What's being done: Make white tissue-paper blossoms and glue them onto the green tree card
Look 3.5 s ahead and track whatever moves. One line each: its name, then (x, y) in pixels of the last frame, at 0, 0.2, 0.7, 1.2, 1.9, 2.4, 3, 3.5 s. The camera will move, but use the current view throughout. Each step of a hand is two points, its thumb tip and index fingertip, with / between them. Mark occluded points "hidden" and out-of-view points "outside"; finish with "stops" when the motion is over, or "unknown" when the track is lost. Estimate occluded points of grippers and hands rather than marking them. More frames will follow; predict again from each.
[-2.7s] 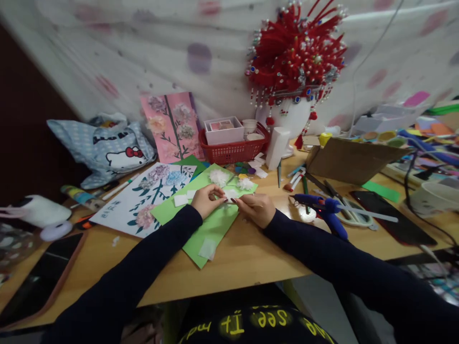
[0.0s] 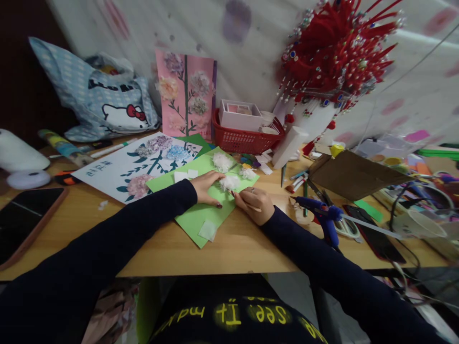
thin wooden stick: (247, 204) (244, 204) (257, 189) (260, 190) (253, 189) (262, 190) (260, 188) (257, 187)
white tissue-paper square: (208, 230) (208, 230) (208, 230) (208, 230) (208, 230) (209, 233) (208, 233) (220, 198)
left hand: (220, 207)/(227, 179) (220, 206)/(227, 178) (221, 207)/(227, 177) (221, 207)/(227, 178) (213, 227)/(210, 221) (218, 233)/(215, 223) (217, 232)/(213, 226) (225, 200)/(221, 188)
right hand: (235, 194)/(245, 208) (232, 193)/(242, 208) (246, 178)/(242, 191) (254, 179)/(248, 193) (245, 178)/(240, 192) (260, 176)/(246, 190) (261, 174)/(246, 188) (257, 174)/(247, 188)

